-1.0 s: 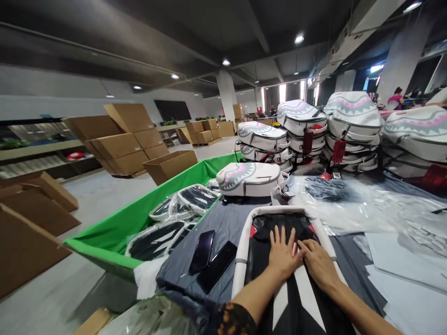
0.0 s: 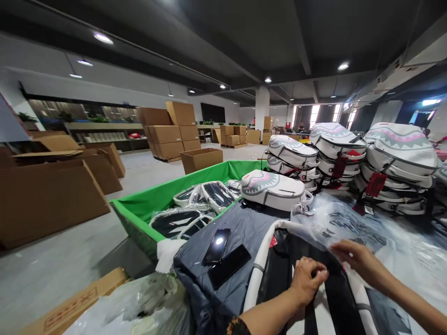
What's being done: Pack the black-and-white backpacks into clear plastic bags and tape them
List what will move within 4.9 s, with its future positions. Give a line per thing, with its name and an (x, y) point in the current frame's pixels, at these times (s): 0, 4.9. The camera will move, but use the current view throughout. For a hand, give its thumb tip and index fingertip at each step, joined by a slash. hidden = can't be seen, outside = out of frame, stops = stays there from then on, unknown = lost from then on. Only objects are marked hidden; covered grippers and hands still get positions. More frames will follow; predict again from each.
black-and-white backpack: (307, 284) (305, 269)
clear plastic bag: (342, 237) (306, 307)
left hand: (327, 269)/(325, 269) outside

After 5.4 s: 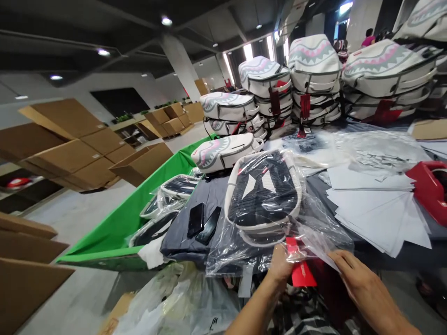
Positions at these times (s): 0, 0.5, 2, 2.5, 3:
left hand: (314, 254)/(309, 253) (310, 254)/(307, 258) (298, 255)/(296, 259) (311, 272)/(313, 272) (315, 270)/(322, 262)
right hand: (346, 269)/(326, 257) (356, 286)/(336, 258) (346, 279)/(338, 278) (341, 297)/(333, 277) (347, 321)/(341, 315)

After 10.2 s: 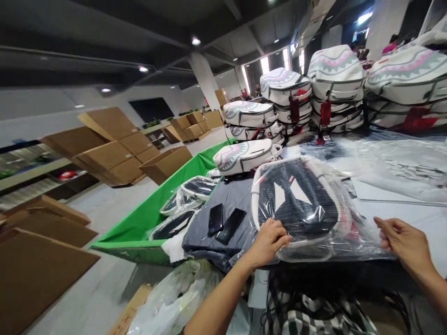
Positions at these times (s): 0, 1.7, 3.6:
left hand: (292, 237)/(287, 247) (292, 235)/(287, 248) (275, 235)/(264, 239)
right hand: (372, 218)/(382, 227) (368, 258)/(380, 262) unknown

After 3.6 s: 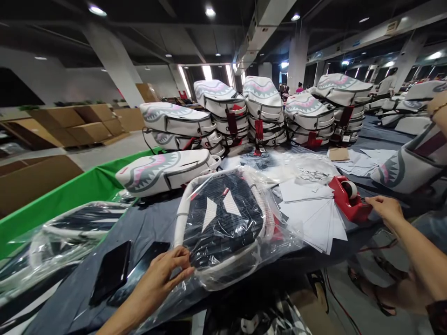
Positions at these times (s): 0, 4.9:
black-and-white backpack: (225, 223) outside
clear plastic bag: (230, 231) outside
left hand: (198, 267)/(186, 277) (152, 205)/(146, 198)

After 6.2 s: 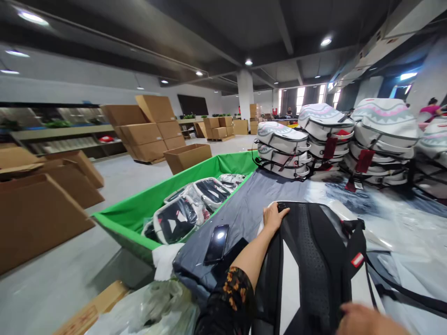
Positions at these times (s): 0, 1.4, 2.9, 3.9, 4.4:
black-and-white backpack: (314, 274) (325, 266) (307, 275) (313, 271) (309, 256)
left hand: (289, 206)/(282, 207) (335, 220)/(344, 217) (286, 224)/(285, 213) (308, 234)/(303, 221) (313, 233)/(310, 221)
right hand: (341, 298)/(331, 288) (361, 199)/(366, 205) (314, 225)/(311, 217) (320, 215)/(314, 208) (290, 208)/(291, 206)

